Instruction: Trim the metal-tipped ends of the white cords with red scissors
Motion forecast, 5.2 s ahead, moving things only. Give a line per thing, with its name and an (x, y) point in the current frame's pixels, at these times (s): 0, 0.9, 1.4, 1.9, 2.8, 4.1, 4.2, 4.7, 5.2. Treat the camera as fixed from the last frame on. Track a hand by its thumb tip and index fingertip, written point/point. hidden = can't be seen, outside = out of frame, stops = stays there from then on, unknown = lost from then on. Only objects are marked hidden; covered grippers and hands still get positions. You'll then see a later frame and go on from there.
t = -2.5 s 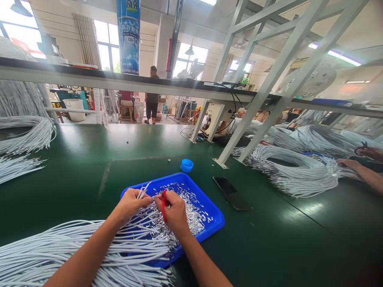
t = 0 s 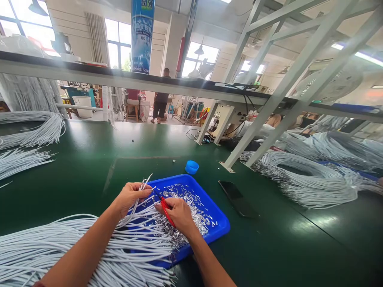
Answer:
red-handled scissors: (166, 209) (174, 203) (182, 198) (177, 202) (169, 208) (175, 205) (164, 205) (176, 205) (167, 209)
small bunch of white cords: (142, 187) (144, 189) (148, 194) (151, 196) (145, 189) (148, 195) (148, 196) (145, 199) (137, 194)
left hand: (153, 191)/(152, 191) (155, 192)/(151, 199) (159, 203)/(156, 206) (162, 201)/(159, 200) (156, 192)/(156, 192) (163, 200)/(154, 207) (163, 200)/(154, 206) (156, 212)/(159, 207) (149, 197)/(149, 194)
right hand: (157, 204)/(169, 215) (162, 198)/(165, 202) (169, 191)/(168, 196) (165, 195)/(164, 200) (162, 202)/(176, 213) (163, 200)/(163, 205) (162, 200)/(165, 207) (166, 196)/(164, 193) (156, 205)/(162, 208)

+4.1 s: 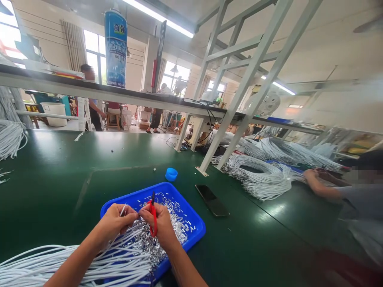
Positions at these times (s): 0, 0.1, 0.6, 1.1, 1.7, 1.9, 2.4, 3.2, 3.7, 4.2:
red-handled scissors: (153, 217) (142, 219) (154, 216) (145, 222) (143, 227) (143, 227) (148, 222) (143, 228) (143, 230) (141, 232)
small bunch of white cords: (124, 210) (125, 211) (122, 215) (113, 211) (112, 212) (114, 212) (122, 218) (114, 210) (113, 210) (111, 216)
left hand: (140, 214)/(131, 223) (141, 214)/(131, 222) (133, 228)/(138, 222) (126, 212)/(126, 209) (127, 213)/(126, 212) (129, 213)/(128, 219) (132, 221)/(128, 230) (125, 214)/(124, 217) (126, 215)/(126, 217) (123, 213)/(123, 222)
right hand: (140, 213)/(141, 219) (140, 214)/(143, 221) (144, 209)/(142, 206) (134, 220)/(141, 223) (135, 223)/(151, 229) (133, 224)/(148, 231) (137, 216)/(135, 220) (134, 223)/(147, 230) (136, 227)/(149, 237) (132, 229)/(144, 237)

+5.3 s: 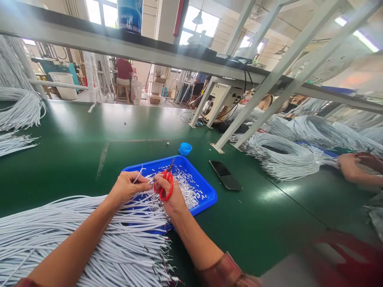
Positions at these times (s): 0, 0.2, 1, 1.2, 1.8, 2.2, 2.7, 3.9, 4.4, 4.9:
red-handled scissors: (166, 183) (159, 187) (163, 189) (161, 190) (161, 191) (162, 191) (159, 191) (221, 184) (198, 186) (168, 169)
blue plastic tray of trimmings: (172, 190) (172, 190) (172, 190) (172, 190) (172, 190) (172, 190) (172, 190) (167, 188) (152, 180) (125, 144)
large bundle of white cords: (84, 243) (84, 243) (84, 243) (84, 243) (84, 243) (84, 243) (84, 243) (95, 237) (62, 267) (58, 271)
left hand: (153, 186)/(146, 186) (150, 184)/(143, 191) (146, 173)/(145, 173) (146, 174)/(146, 176) (146, 176)/(145, 178) (146, 178)/(145, 179) (146, 175)/(146, 180) (145, 191)/(143, 182) (130, 269)/(135, 246) outside/(134, 257)
right hand: (156, 177)/(154, 182) (162, 175)/(163, 179) (155, 183)/(167, 191) (154, 186)/(167, 192) (154, 187)/(169, 194) (154, 187)/(168, 195) (151, 188)/(162, 194) (217, 183)/(220, 190) (197, 184)/(197, 189) (169, 170)/(171, 171)

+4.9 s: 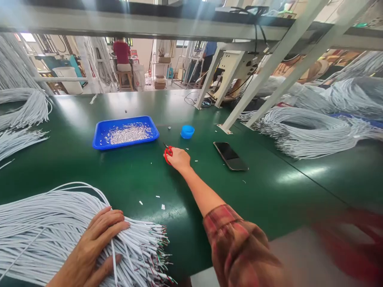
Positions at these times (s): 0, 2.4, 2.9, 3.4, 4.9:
red-handled scissors: (168, 153) (191, 155) stops
large bundle of white cords: (75, 235) (89, 234) (89, 234) (67, 226) (77, 214)
left hand: (117, 249)/(128, 226) (105, 119)/(109, 106) unknown
right hand: (168, 154)/(170, 154) (203, 210)/(203, 197) (203, 210)/(203, 199) unknown

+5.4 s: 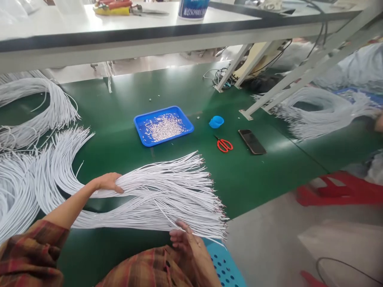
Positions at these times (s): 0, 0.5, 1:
large bundle of white cords: (141, 195) (128, 189) hidden
single white cord: (180, 228) (195, 228) (197, 214)
left hand: (122, 190)/(124, 186) (110, 185)/(116, 185) unknown
right hand: (187, 225)/(175, 221) (192, 222)/(179, 216) (207, 222)/(193, 216)

